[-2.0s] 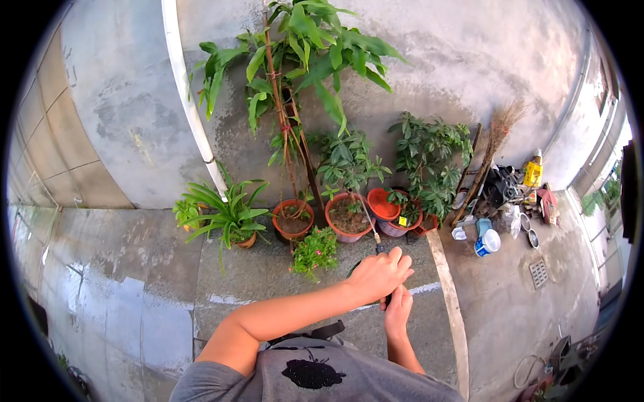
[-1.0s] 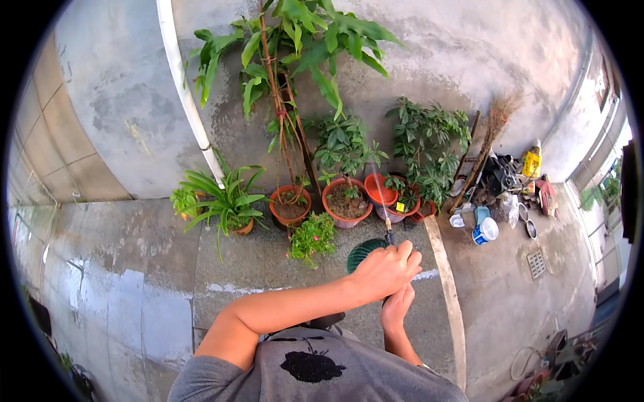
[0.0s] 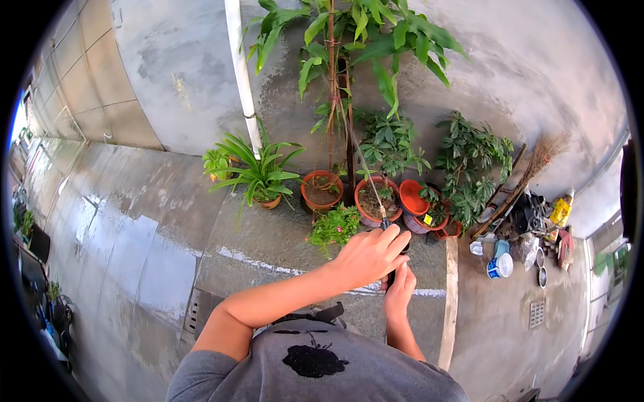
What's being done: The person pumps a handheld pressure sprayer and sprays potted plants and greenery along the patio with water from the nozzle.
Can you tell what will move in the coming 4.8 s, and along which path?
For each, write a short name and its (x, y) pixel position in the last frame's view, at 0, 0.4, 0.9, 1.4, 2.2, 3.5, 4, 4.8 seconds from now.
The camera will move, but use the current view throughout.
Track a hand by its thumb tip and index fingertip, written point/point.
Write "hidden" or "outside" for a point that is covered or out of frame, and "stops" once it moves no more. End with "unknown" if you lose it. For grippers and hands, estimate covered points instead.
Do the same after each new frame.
green handheld pressure sprayer: (382, 263) (379, 257) (351, 236) (321, 265) (255, 253) (238, 189) (230, 173) (224, 176)
left hand: (404, 260)/(405, 236) (407, 254)/(402, 233) (399, 243)/(391, 226) (335, 236)/(325, 228) (259, 221)/(253, 216) (238, 163)/(232, 165) (228, 137)/(225, 141) (232, 149)/(227, 153)
right hand: (405, 260)/(387, 272) (401, 256)/(384, 269) (393, 247)/(378, 261) (338, 244)/(332, 260) (267, 232)/(267, 248) (243, 173)/(248, 187) (244, 166)/(246, 179) (237, 163)/(236, 177)

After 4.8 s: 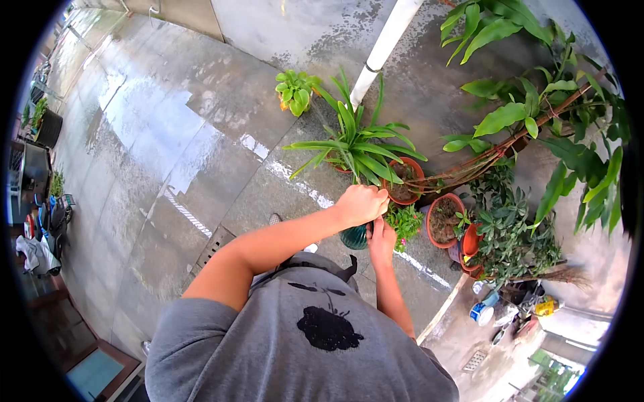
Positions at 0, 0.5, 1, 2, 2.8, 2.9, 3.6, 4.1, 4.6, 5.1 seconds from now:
green handheld pressure sprayer: (356, 234) (362, 238) (370, 241) (370, 247) (366, 246) (366, 245) (368, 243) (371, 246) (356, 232) (302, 202)
left hand: (385, 201)/(375, 201) (383, 199)/(373, 199) (413, 199)/(402, 197) (394, 221)/(385, 218) (397, 221)/(387, 219) (400, 221)/(389, 218) (403, 207)/(393, 205) (400, 210)/(392, 200) (368, 193)/(366, 181) (293, 169)/(300, 149)
right hand: (378, 215)/(367, 229) (378, 220)/(371, 234) (389, 231)/(379, 244) (388, 232)/(380, 242) (391, 230)/(379, 241) (393, 229)/(380, 242) (387, 229)/(378, 241) (387, 230)/(378, 242) (373, 213)/(366, 227) (328, 180)/(325, 199)

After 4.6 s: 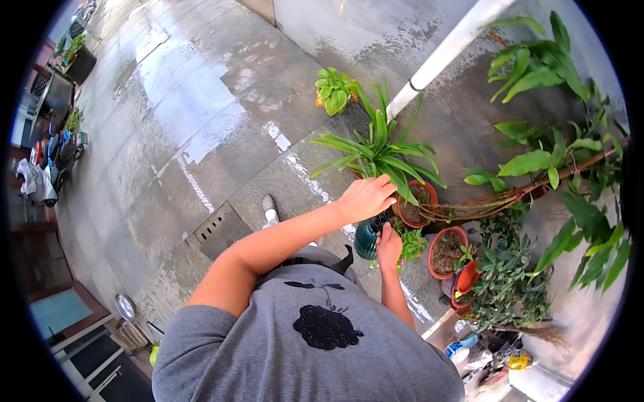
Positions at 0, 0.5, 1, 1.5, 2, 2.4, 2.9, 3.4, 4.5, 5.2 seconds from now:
green handheld pressure sprayer: (369, 237) (324, 195) (276, 153) (197, 60) (127, 45) (107, 53) (94, 44) (87, 35) (74, 45) (67, 44)
left hand: (392, 202)/(393, 189) (326, 160)/(337, 143) (264, 115)/(274, 95) (192, 32)/(190, 31) (118, 23)/(116, 28) (101, 37)/(100, 42) (91, 31)/(89, 35) (83, 24)/(82, 27) (74, 37)/(73, 40) (67, 38)/(66, 40)
right hand: (388, 223)/(378, 236) (354, 181)/(345, 198) (309, 139)/(307, 156) (210, 51)/(215, 62) (139, 39)/(143, 45) (113, 46)/(117, 51) (99, 39)/(102, 44) (93, 32)/(96, 36) (76, 40)/(77, 43) (70, 41)/(71, 43)

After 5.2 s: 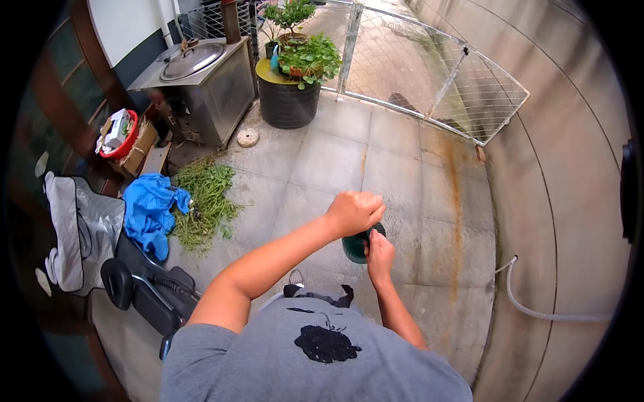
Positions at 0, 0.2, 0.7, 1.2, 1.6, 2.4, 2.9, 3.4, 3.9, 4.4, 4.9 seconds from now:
green handheld pressure sprayer: (359, 245) (343, 210) (334, 129) (341, 91) (333, 57) (322, 31) (325, 29) (332, 30) stops
left hand: (381, 208)/(368, 210) (370, 177)/(359, 179) (359, 107)/(349, 106) (354, 75)/(351, 70) (345, 45)/(345, 38) (330, 20)/(330, 15) (333, 18)/(333, 13) (341, 20)/(342, 15) stops
right hand: (373, 229)/(365, 245) (364, 193)/(355, 210) (353, 118)/(345, 131) (353, 86)/(348, 95) (345, 53)/(339, 61) (333, 27)/(328, 34) (336, 25)/(331, 31) (343, 25)/(338, 32) stops

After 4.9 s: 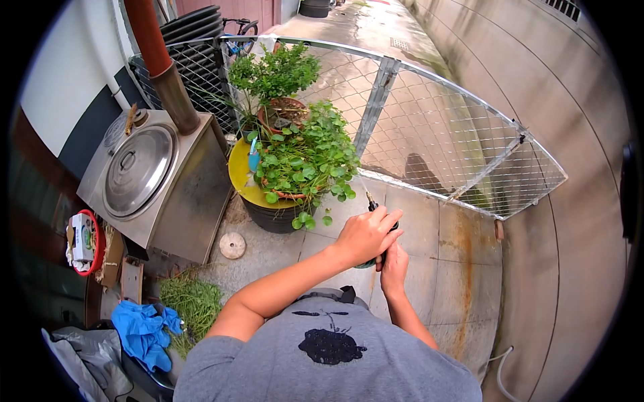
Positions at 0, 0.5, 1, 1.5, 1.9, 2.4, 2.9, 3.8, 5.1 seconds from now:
green handheld pressure sprayer: (369, 259) (365, 261) (362, 261) (371, 260) (373, 262) (370, 264) (389, 261) (409, 240) (447, 146)
left hand: (399, 233)/(398, 214) (392, 234)/(391, 215) (389, 236)/(386, 217) (393, 240)/(395, 219) (396, 242)/(397, 220) (394, 240)/(395, 219) (413, 240)/(416, 219) (428, 221)/(427, 204) (452, 127)/(446, 117)
right hand: (395, 238)/(378, 250) (388, 239)/(374, 256) (381, 242)/(368, 258) (393, 243)/(377, 258) (395, 245)/(379, 259) (393, 244)/(377, 259) (410, 242)/(395, 257) (423, 224)/(410, 239) (446, 135)/(443, 147)

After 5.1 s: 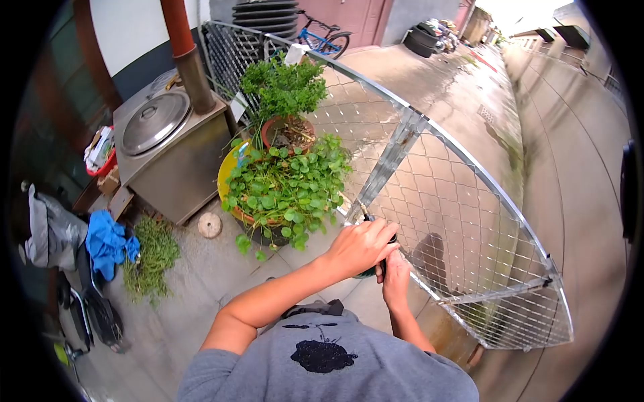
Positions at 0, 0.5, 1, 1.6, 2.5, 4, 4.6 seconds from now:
green handheld pressure sprayer: (374, 267) (403, 298) (418, 346) (427, 333) (441, 296) (440, 282) (444, 273)
left hand: (396, 245)/(396, 225) (440, 260)/(433, 257) (480, 313)/(472, 316) (485, 292)/(477, 295) (492, 253)/(486, 254) (480, 238)/(475, 240) (467, 236)/(462, 237)
right hand: (393, 250)/(378, 263) (428, 274)/(413, 287) (436, 318)/(421, 327) (447, 305)/(433, 318) (451, 271)/(441, 283) (449, 259)/(440, 271) (456, 250)/(447, 263)

